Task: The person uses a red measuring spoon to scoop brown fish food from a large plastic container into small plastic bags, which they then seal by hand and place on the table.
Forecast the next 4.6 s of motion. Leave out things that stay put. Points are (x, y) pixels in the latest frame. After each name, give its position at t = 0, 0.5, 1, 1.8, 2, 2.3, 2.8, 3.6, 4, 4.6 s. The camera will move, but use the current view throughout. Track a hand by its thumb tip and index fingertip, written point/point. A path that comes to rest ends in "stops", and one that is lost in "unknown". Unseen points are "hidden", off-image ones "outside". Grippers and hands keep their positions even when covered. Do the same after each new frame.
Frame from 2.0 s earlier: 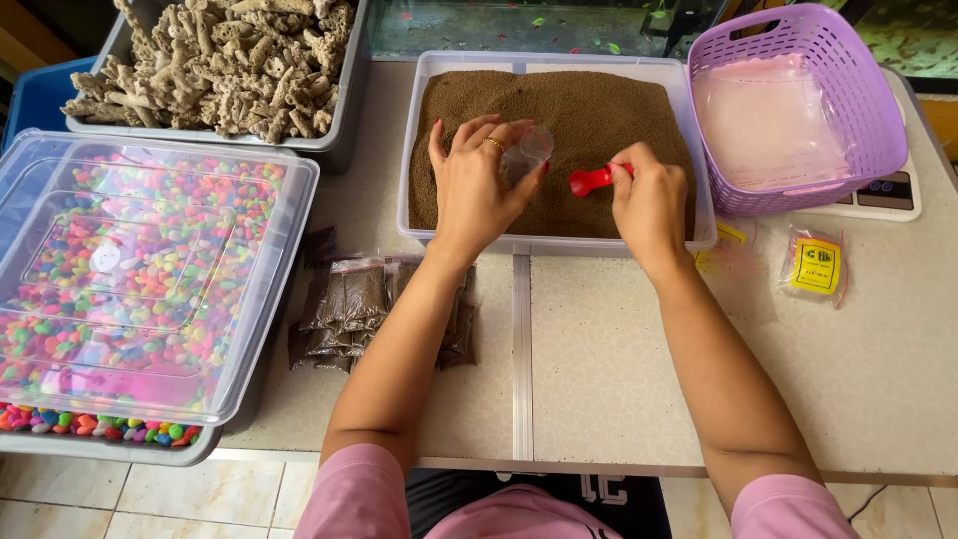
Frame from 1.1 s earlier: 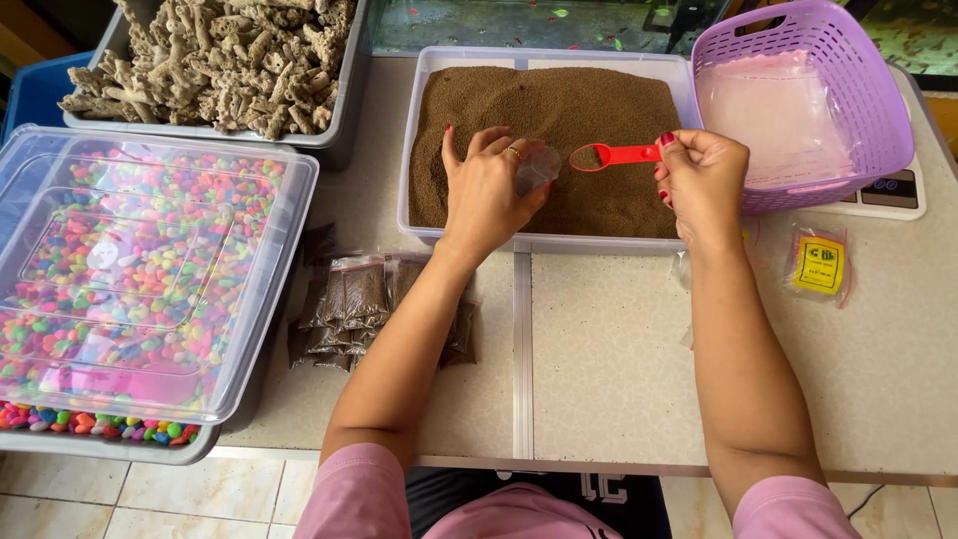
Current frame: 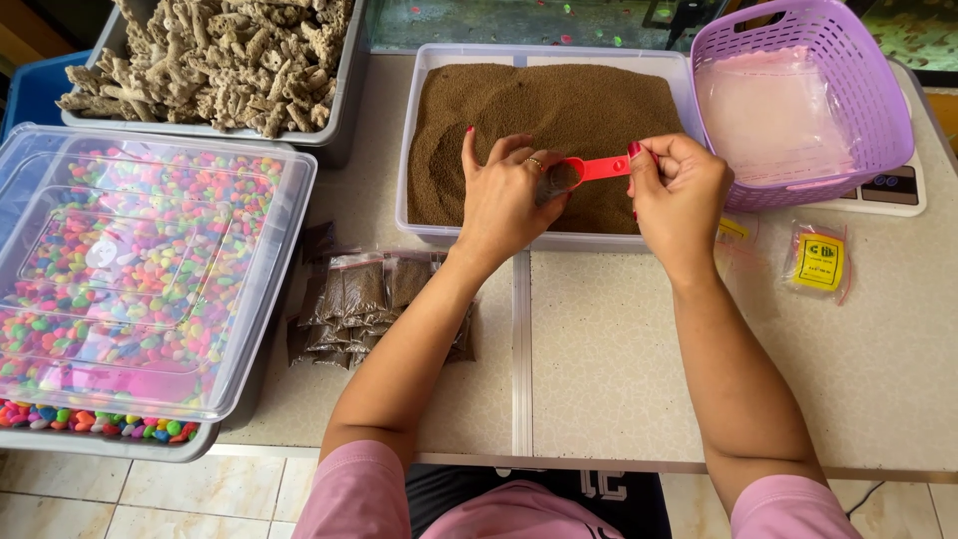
red measuring spoon: (596, 169) (598, 168) (595, 170) (608, 152) (626, 139) (622, 153) (587, 183) (619, 148) (608, 153) (600, 164)
small clear zip bag: (551, 183) (553, 181) (552, 181) (548, 164) (550, 158) (542, 145) (539, 145) (538, 162) (544, 173) (552, 179)
left hand: (562, 197)/(558, 163) (564, 198)/(559, 162) (565, 197)/(558, 163) (561, 184)/(549, 151) (573, 170)/(559, 143) (561, 158)/(544, 126) (551, 159)/(537, 127) (551, 180)/(539, 146) (556, 190)/(548, 154) (564, 196)/(559, 160)
right hand: (637, 145)/(631, 150) (636, 148)/(631, 150) (627, 155)/(627, 158) (646, 145)/(648, 151) (675, 134)/(676, 138) (660, 137)/(660, 141) (604, 164)/(602, 168) (669, 128)/(665, 131) (656, 131)/(652, 138) (643, 143)/(638, 148)

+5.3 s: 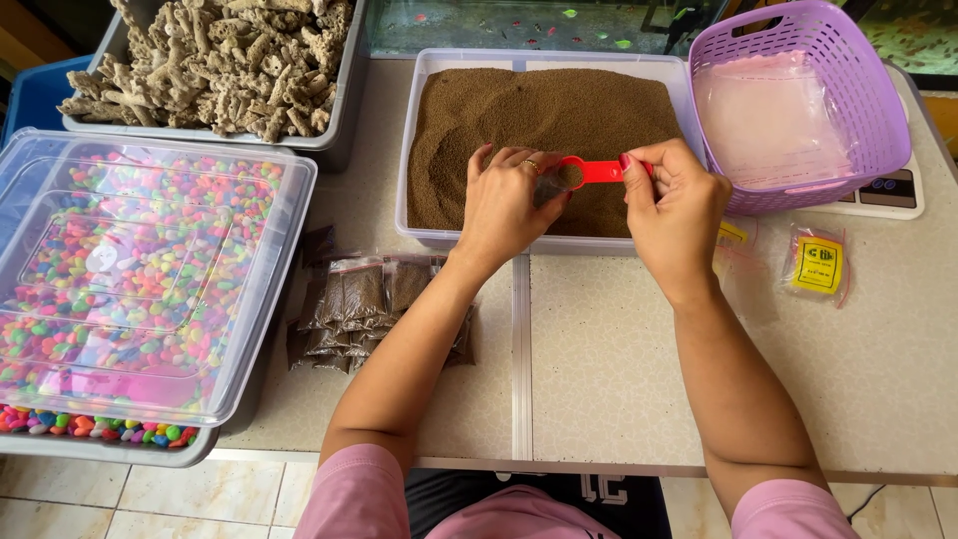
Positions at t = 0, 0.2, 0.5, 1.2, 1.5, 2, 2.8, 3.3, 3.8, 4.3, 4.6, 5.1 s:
red measuring spoon: (596, 172) (595, 170) (596, 168) (617, 150) (598, 179) (584, 190) (610, 155) (596, 170) (591, 173) (619, 158) (590, 197) (588, 207)
small clear zip bag: (551, 183) (552, 183) (550, 179) (549, 171) (541, 162) (538, 162) (545, 177) (552, 181) (551, 179) (544, 155) (543, 145) (557, 158)
left hand: (563, 199)/(557, 164) (563, 198)/(553, 165) (563, 195)/(556, 160) (560, 189)/(550, 156) (554, 180)/(540, 151) (548, 180)/(536, 149) (558, 194)/(549, 160) (566, 199)/(558, 161) (566, 193)/(556, 156) (560, 166)/(545, 138) (565, 155)/(544, 128) (582, 164)/(557, 145)
right hand: (630, 156)/(627, 158) (630, 159)/(630, 161) (625, 159)/(630, 162) (660, 140)/(659, 146) (624, 157)/(625, 160) (614, 170)/(609, 170) (660, 134)/(657, 139) (633, 152)/(630, 154) (612, 166)/(617, 171) (662, 142)/(658, 144) (607, 184)/(610, 180) (545, 202)/(569, 151)

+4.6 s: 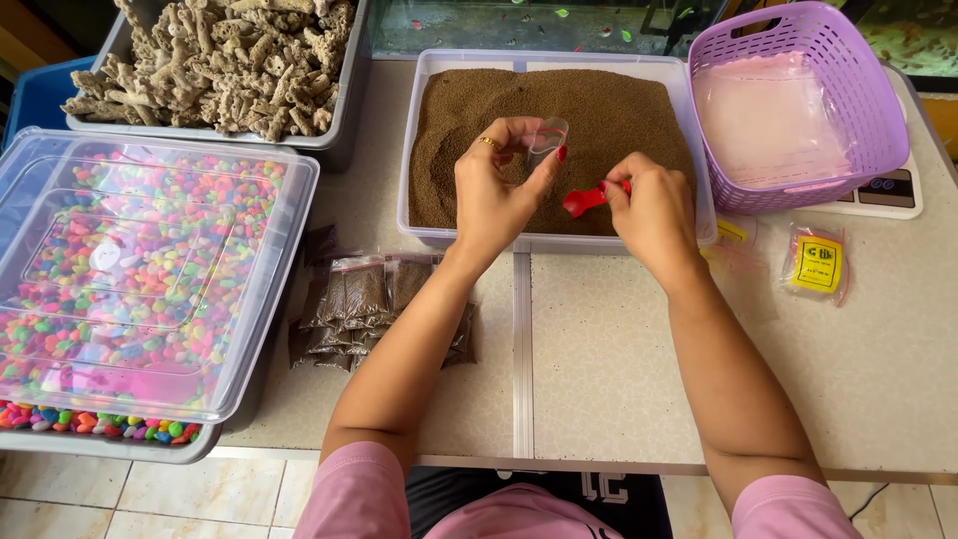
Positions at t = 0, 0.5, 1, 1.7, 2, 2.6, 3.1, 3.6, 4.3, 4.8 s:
red measuring spoon: (591, 198) (588, 209) (585, 220) stops
small clear zip bag: (545, 147) (559, 159) (577, 177) (582, 184) (578, 184) (583, 185) (581, 190) (584, 191) (588, 179) (594, 182)
left hand: (567, 156)/(546, 130) (584, 166)/(558, 147) (575, 157)/(568, 151) (572, 163)/(572, 163) (569, 161)/(569, 165) (574, 165)/(573, 164) (581, 172)/(581, 172) (584, 171)/(581, 170) (600, 185)/(586, 141) (599, 203)/(587, 194)
right hand: (608, 186)/(612, 182) (547, 203)/(571, 152) (563, 189)/(564, 163) (606, 158)/(607, 160) (594, 163)/(601, 162) (598, 162)/(602, 165) (587, 175)/(592, 169) (591, 170)/(592, 171) (605, 159)/(604, 162) (594, 163)/(599, 149)

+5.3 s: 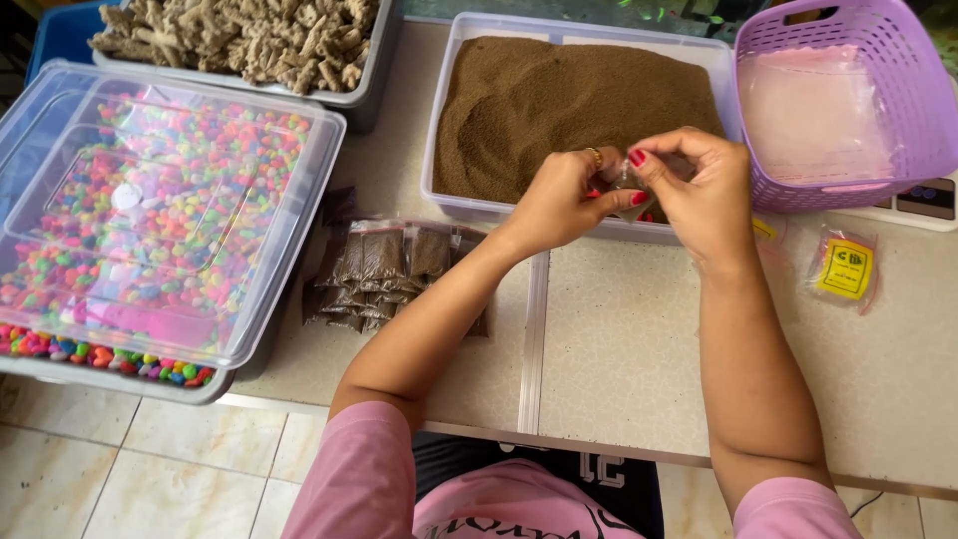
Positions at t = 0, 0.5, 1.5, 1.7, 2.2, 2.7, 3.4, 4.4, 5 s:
small clear zip bag: (630, 189) (640, 188) (361, 234) (350, 249) (378, 250) (357, 256) stops
small clear zip bag: hidden (717, 330) (717, 330) (717, 330) (717, 330) (717, 330) (717, 330) (631, 146) (603, 164)
left hand: (638, 202)/(621, 189) (642, 203)/(632, 196) (350, 246)/(341, 222) (341, 256)/(325, 231) (394, 271)/(355, 237) (396, 276)/(378, 243) (428, 286)/(437, 277) (645, 157)/(640, 125) (615, 146)/(611, 135)
right hand: (628, 148)/(633, 144) (651, 137)/(655, 142) (827, 126)/(832, 169) (834, 120)/(842, 172) (863, 112)/(867, 170) unknown

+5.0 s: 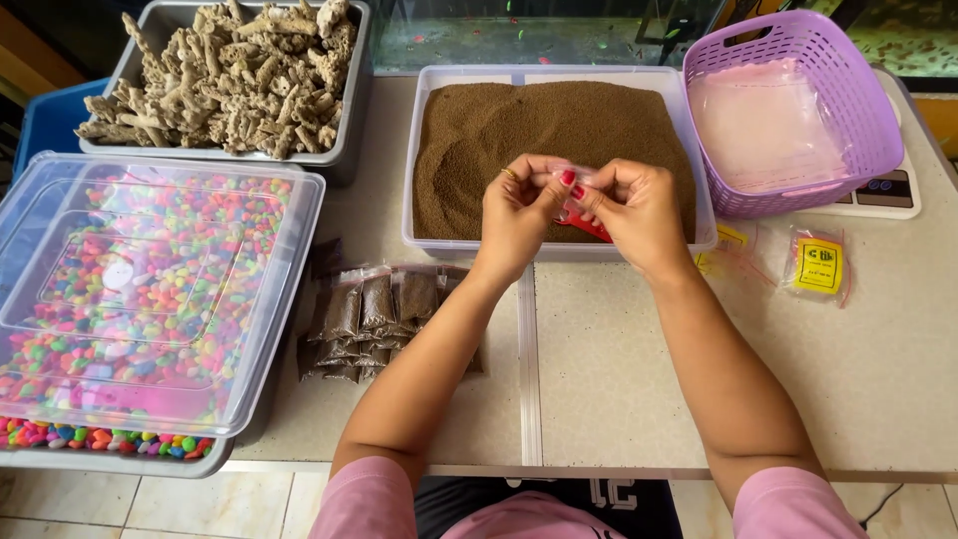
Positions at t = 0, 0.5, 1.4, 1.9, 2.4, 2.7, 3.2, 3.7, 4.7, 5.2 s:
small clear zip bag: (576, 187) (590, 177) (591, 175) (594, 174) (579, 176) (590, 174) (592, 175) (583, 179) (579, 183) (575, 188)
left hand: (579, 174)/(576, 163) (588, 187)/(577, 187) (583, 178)/(580, 186) (587, 187)/(574, 185) (583, 178)/(572, 182) (581, 178)/(578, 184) (592, 191)/(584, 183) (602, 193)/(586, 184) (576, 184)/(571, 180) (592, 189)/(582, 187)
right hand: (569, 189)/(578, 187) (601, 169)/(604, 177) (588, 184)/(593, 182) (595, 172)/(601, 180) (569, 198)/(574, 184) (569, 200)/(583, 198) (594, 176)/(594, 175) (596, 182)/(601, 179) (597, 171)/(595, 176) (594, 184)/(594, 188)

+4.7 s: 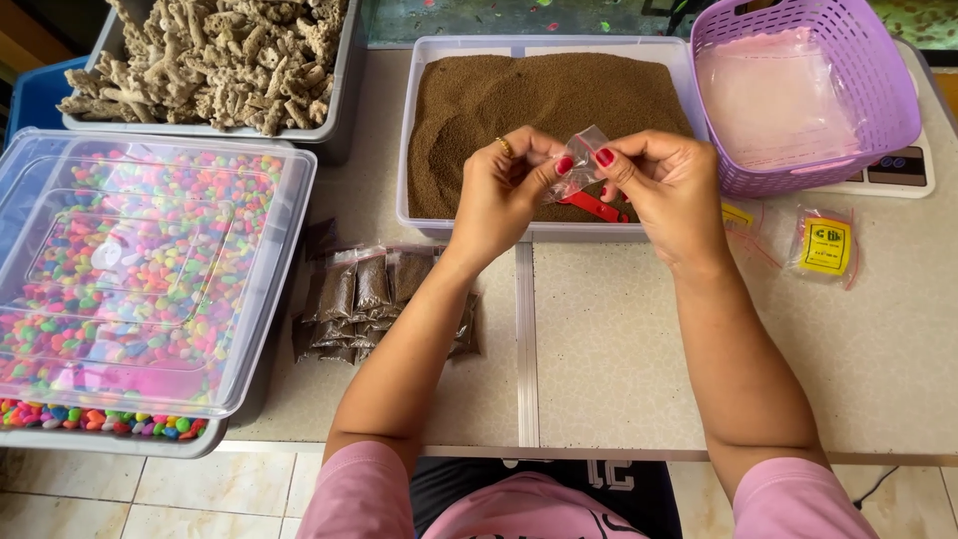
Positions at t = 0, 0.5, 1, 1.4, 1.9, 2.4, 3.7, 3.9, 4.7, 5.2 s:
red measuring spoon: (593, 205) (593, 205) (593, 205) (593, 205) (593, 205) (593, 205) (584, 200) (584, 182) (593, 165) (596, 158)
small clear zip bag: (579, 162) (575, 167) (581, 159) (571, 157) (569, 169) (582, 181) (519, 146) (520, 147) (518, 156) (524, 165)
left hand: (575, 161)/(569, 157) (591, 166)/(581, 164) (553, 158)/(545, 147) (578, 187)/(565, 112) (584, 212)/(585, 141) (585, 215)/(595, 152) (529, 171)/(522, 115) (529, 172)/(521, 117) (523, 182)/(518, 130) (526, 195)/(521, 149)
right hand: (597, 148)/(595, 153) (593, 162)/(594, 166) (608, 159)/(610, 153) (598, 170)/(609, 169) (598, 162)/(595, 179) (583, 178)/(589, 177) (599, 213)/(602, 206) (613, 192)/(610, 186) (618, 153)/(607, 151) (642, 141)/(631, 139)

